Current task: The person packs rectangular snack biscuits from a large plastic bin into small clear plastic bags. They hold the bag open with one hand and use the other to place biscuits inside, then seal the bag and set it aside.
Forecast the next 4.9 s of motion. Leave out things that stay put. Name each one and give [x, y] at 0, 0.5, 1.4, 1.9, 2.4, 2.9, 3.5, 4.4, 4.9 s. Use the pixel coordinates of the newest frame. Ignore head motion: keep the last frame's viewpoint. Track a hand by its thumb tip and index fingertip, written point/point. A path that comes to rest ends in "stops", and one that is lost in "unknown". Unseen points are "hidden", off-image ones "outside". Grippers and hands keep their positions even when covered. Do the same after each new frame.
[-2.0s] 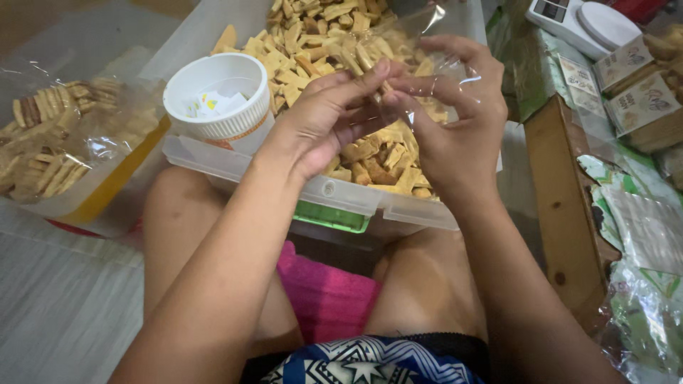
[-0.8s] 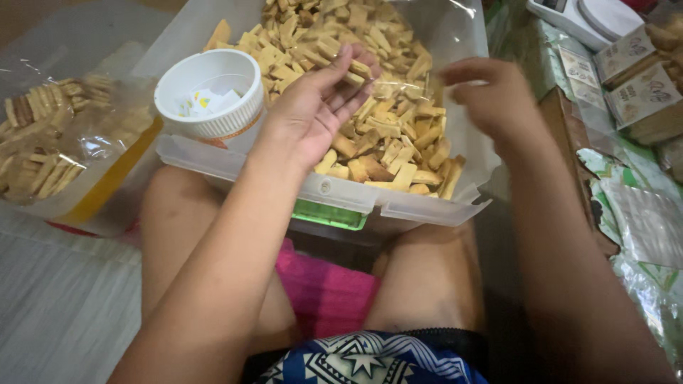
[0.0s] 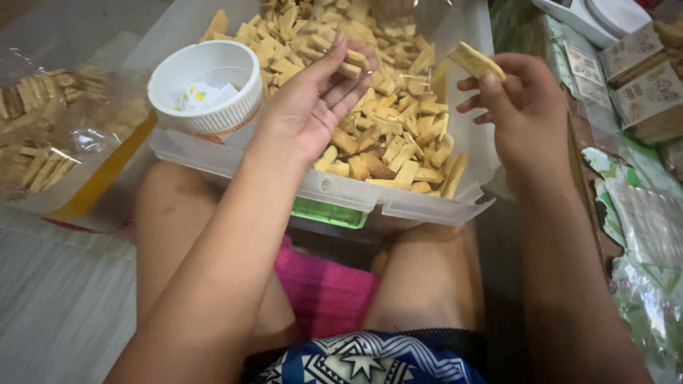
clear plastic bag of biscuits: [374, 45] [373, 48] [391, 57] [384, 54] [402, 53] [421, 69] [404, 64] [405, 57] [409, 78]
flat golden biscuit: [477, 62] [464, 81] [377, 48] hidden hidden hidden hidden hidden hidden
long browned biscuit: hidden hidden hidden hidden hidden hidden hidden [513, 65] [507, 41]
left hand: [335, 45]/[348, 51] [344, 48]/[352, 51] [368, 61]/[371, 67] [364, 59]/[368, 60] [364, 61]/[373, 33] [399, 88]/[405, 62] [383, 76]/[385, 61] [383, 77]/[389, 67] [396, 94]/[403, 84]
right hand: [486, 77]/[484, 66] [478, 101]/[488, 91] [403, 74]/[417, 56] [399, 88]/[406, 45] [456, 43]/outside [502, 59]/[498, 19] [403, 163]/[396, 145] [547, 67]/[534, 70] [536, 61]/[535, 44]

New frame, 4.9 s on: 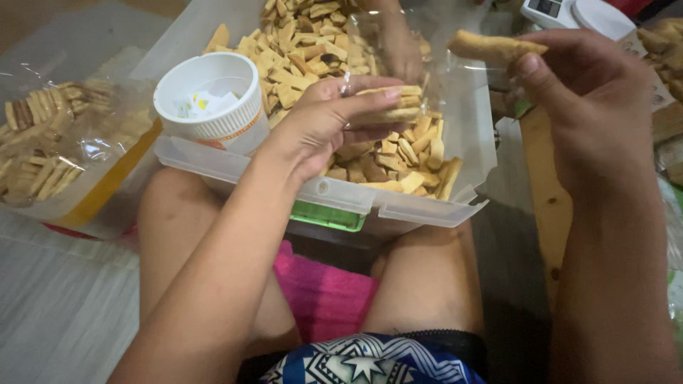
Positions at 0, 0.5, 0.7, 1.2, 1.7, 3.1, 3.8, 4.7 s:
clear plastic bag of biscuits: [403, 83] [428, 107] [427, 109] [420, 116] [416, 122] [399, 112] [402, 116] [397, 118]
long browned biscuit: [495, 47] [429, 80] [422, 65] [415, 73] [416, 79] [390, 71] [396, 87] [395, 79]
left hand: [390, 99]/[398, 89] [406, 125]/[415, 114] [409, 130]/[414, 105] [395, 75]/[407, 84] [390, 73]/[405, 85] [376, 73]/[387, 78] [395, 98]/[400, 87] [385, 90]/[393, 89]
right hand: [523, 65]/[522, 49] [458, 106]/[461, 77] [440, 87]/[447, 60] [439, 100]/[457, 69] [432, 103]/[454, 78] [421, 95]/[429, 65] [449, 90]/[432, 95] [436, 120]/[449, 82]

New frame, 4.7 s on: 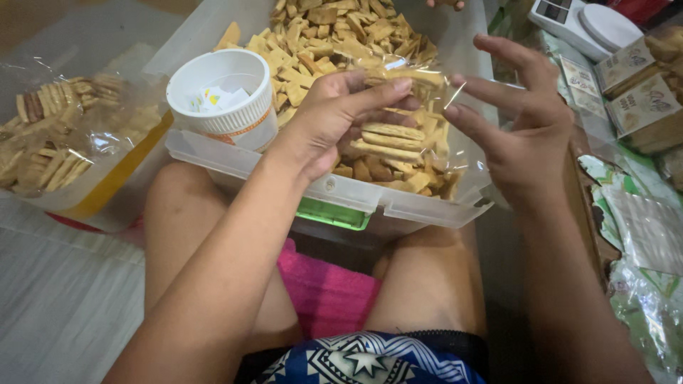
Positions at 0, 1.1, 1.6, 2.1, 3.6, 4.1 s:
clear plastic bag of biscuits: [408, 115] [392, 87] [390, 85] [384, 85] [403, 96] [408, 104]
long browned biscuit: [407, 77] [369, 45] [366, 44] [362, 45] [386, 53] [398, 66]
long pale biscuit: hidden hidden hidden [418, 122] [463, 80] [390, 110]
left hand: [397, 87]/[404, 86] [363, 52]/[368, 54] [360, 55]/[366, 58] [357, 52]/[362, 54] [376, 63]/[387, 66] [389, 73]/[398, 77]
right hand: [447, 118]/[462, 80] [411, 156]/[412, 156] [405, 165]/[415, 147] [419, 148]/[432, 125] [484, 107]/[503, 74] [425, 130]/[429, 106]

